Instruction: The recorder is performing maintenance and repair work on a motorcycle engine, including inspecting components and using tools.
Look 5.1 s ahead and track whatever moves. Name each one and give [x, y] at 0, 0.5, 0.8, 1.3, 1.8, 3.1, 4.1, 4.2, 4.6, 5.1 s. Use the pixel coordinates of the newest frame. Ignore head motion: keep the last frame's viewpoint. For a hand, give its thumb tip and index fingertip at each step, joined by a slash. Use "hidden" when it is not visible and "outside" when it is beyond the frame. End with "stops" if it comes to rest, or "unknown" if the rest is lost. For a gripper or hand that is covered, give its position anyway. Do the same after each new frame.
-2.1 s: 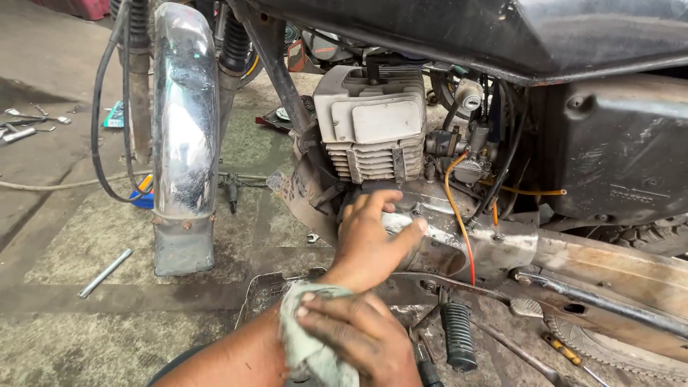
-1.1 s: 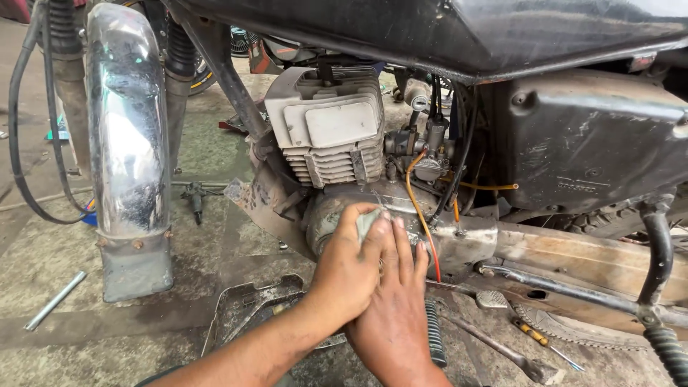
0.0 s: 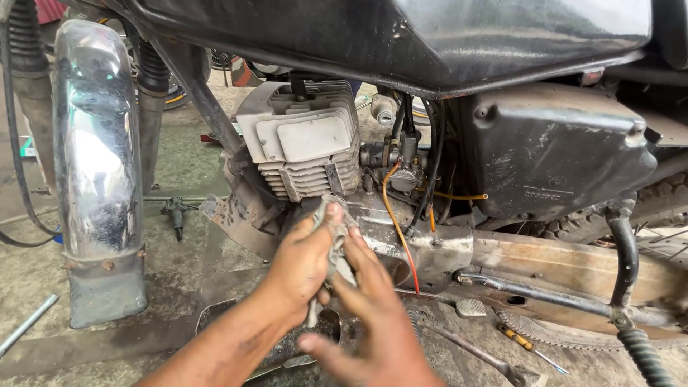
grey-green cloth rag: [334, 249] [360, 271] [359, 283] [365, 280] [367, 303] [387, 287] [415, 298] [409, 302] [351, 298] [347, 301]
left hand: [333, 207]/[345, 229] [360, 221]/[373, 238] [369, 241]/[379, 249] [372, 262]/[372, 257] [376, 279]/[374, 288] [391, 261]/[402, 244] [410, 284]/[412, 272] [412, 295]/[411, 285] [364, 255]/[376, 263] [346, 252]/[363, 267]

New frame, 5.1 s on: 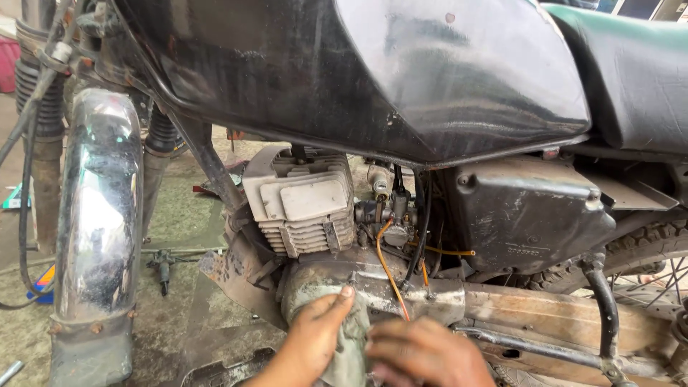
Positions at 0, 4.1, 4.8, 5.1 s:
yellowish plastic fuel filter: hidden hidden [364, 360] [366, 376]
left hand: [347, 295]/[363, 311] outside/[231, 375] [352, 349]/[358, 354] [340, 335]/[359, 353]
right hand: [380, 370]/[373, 356] outside [337, 377]/[344, 362] outside/[350, 345]

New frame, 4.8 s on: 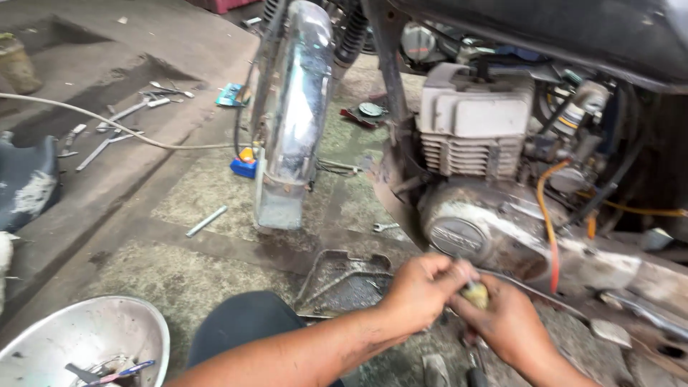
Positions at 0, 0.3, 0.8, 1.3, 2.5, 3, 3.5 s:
yellowish plastic fuel filter: [475, 295] [478, 305] [491, 306] [495, 309] [508, 315] [500, 309] [512, 333]
short grey rubber hose: [466, 275] [470, 285] [479, 285] [478, 273] [482, 271] [466, 272] [492, 288]
left hand: [472, 277]/[474, 285] [464, 260]/[480, 282] [472, 267]/[491, 284] [474, 272]/[489, 270] [491, 278]/[500, 278] [480, 277]/[487, 275] [504, 300]/[514, 294]
right hand: [446, 298]/[454, 291] [454, 306]/[467, 275] [460, 315]/[475, 283] [464, 312]/[467, 324] [526, 305]/[491, 339] [491, 321]/[491, 334] [540, 319]/[492, 336]

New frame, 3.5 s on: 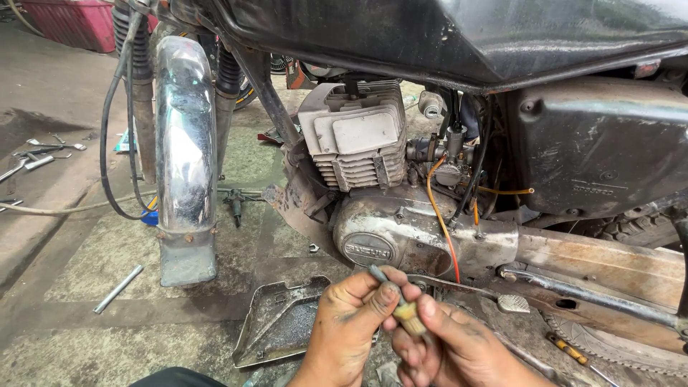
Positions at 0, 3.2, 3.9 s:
yellowish plastic fuel filter: [409, 317] hidden [422, 337]
short grey rubber hose: [384, 281] [391, 307] [394, 300]
left hand: [394, 289]/[404, 280] [398, 315]/[408, 305] [400, 308]/[411, 301]

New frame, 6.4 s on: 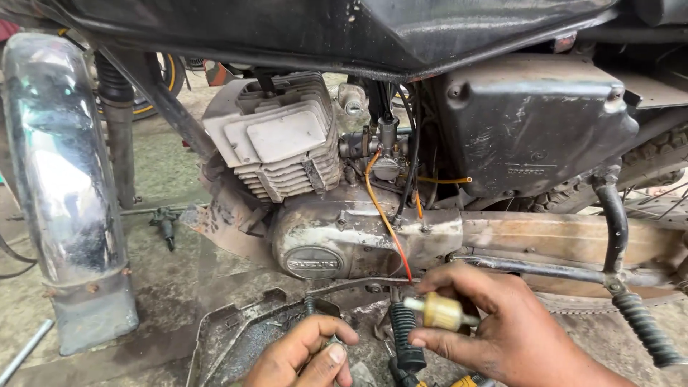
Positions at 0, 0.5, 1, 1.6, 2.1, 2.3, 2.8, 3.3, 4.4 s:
yellowish plastic fuel filter: [442, 312] [436, 312] [436, 300] [416, 317] [365, 339] [364, 326] [402, 298] [402, 284] hidden
short grey rubber hose: [334, 344] [331, 354] [330, 359] [320, 349] [330, 349] [325, 347] [315, 342] [307, 343] hidden
left hand: [340, 347]/[351, 338] [340, 356]/[351, 346] [345, 359]/[355, 353] [337, 347]/[342, 341] [354, 343]/[370, 339] [339, 333]/[365, 344] [343, 344]/[358, 321] [340, 337]/[352, 320] [311, 297]/[328, 285]
right hand: [420, 345]/[422, 297] [425, 340]/[409, 287] [427, 336]/[409, 289] [402, 353]/[394, 302] [368, 381]/[372, 321] [360, 363]/[354, 306] [417, 332]/[410, 276] [415, 308]/[407, 261] [328, 307]/[321, 302]

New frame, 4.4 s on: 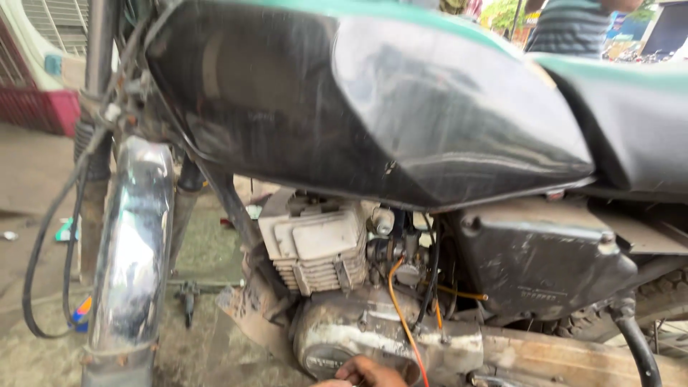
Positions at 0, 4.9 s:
right hand: [350, 380]/[343, 375] [516, 360]/[482, 340]

